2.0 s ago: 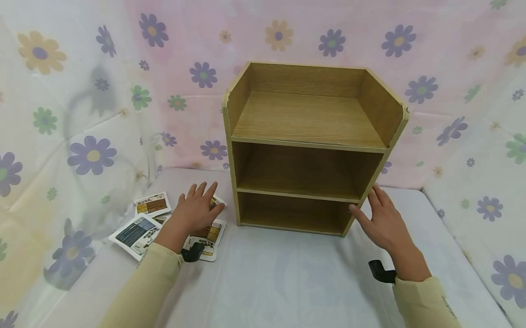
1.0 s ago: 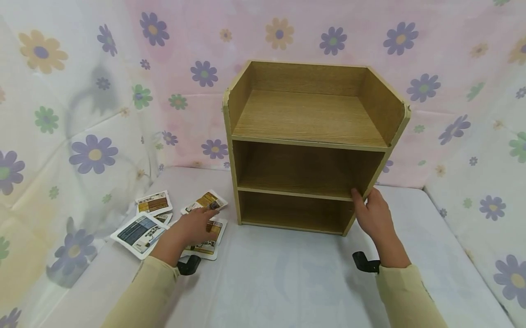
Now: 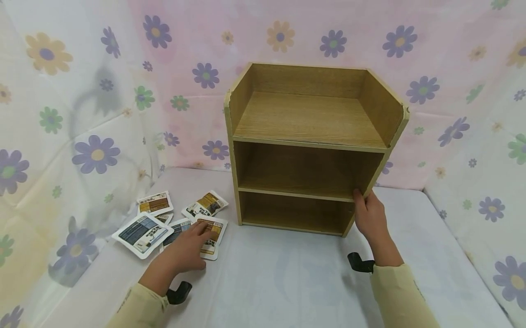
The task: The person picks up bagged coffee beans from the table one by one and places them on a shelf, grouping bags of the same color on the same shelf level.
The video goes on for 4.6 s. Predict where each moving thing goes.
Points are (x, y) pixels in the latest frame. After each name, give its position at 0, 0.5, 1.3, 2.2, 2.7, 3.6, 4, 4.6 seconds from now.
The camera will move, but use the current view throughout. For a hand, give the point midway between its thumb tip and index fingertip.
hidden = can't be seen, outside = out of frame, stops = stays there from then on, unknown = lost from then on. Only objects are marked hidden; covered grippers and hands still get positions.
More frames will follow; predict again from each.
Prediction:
white and yellow-brown coffee bag: (206, 237) (207, 237) (209, 233) (216, 227) (228, 216) (234, 188) (237, 177) (249, 164)
left hand: (205, 248) (205, 246) (209, 237) (213, 225) (216, 215) (219, 187) (222, 176) (231, 161)

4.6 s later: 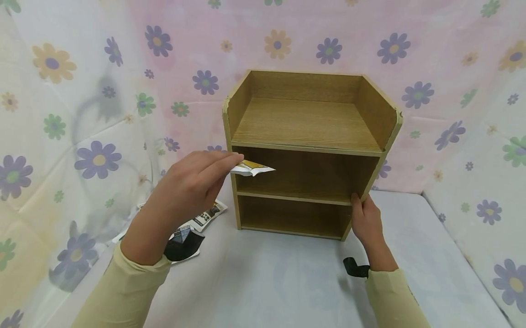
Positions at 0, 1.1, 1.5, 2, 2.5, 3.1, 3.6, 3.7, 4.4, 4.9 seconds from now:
white and yellow-brown coffee bag: (246, 168) (260, 130) (268, 134) (275, 131) (275, 125) stops
left hand: (228, 165) (247, 127) (257, 129) (265, 130) (272, 130) (274, 129) (272, 129) (270, 129) (256, 139) (243, 152)

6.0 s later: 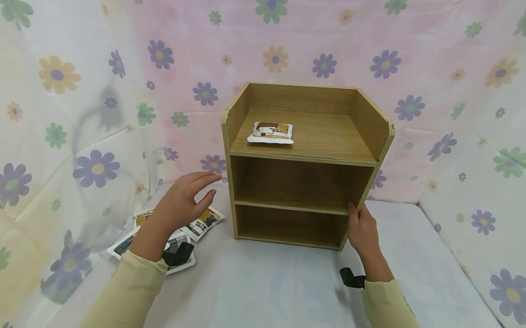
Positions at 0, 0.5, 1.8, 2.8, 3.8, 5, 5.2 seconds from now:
white and yellow-brown coffee bag: (204, 222) (204, 222) (203, 221) (204, 222) (205, 220) (208, 212) (208, 213)
left hand: (213, 186) (208, 197) (198, 217) (198, 228) (196, 228) (195, 211) (195, 210)

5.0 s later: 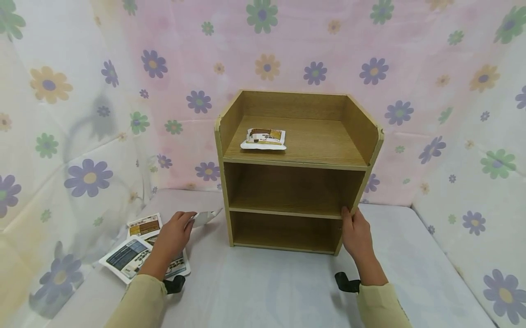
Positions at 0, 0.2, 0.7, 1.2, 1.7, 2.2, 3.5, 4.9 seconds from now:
white and yellow-brown coffee bag: (202, 219) (202, 219) (200, 215) (196, 210) (193, 205) (193, 200) (210, 179) (263, 157)
left hand: (190, 218) (189, 217) (188, 211) (185, 203) (181, 197) (181, 193) (195, 171) (248, 149)

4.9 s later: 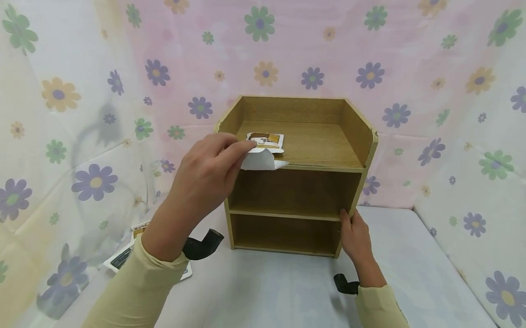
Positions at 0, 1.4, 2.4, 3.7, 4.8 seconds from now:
white and yellow-brown coffee bag: (258, 159) (299, 153) (321, 161) (319, 146) (320, 146)
left hand: (244, 152) (288, 144) (317, 162) (320, 151) (312, 158)

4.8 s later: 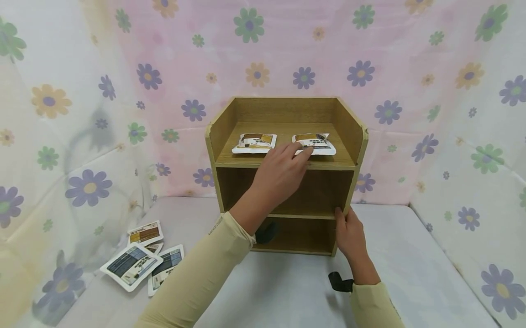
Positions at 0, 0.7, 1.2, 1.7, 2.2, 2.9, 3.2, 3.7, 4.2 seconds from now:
left hand: (303, 157) (276, 175) (252, 184) (230, 192) (204, 201) (187, 215) (181, 222) (178, 240) (179, 258)

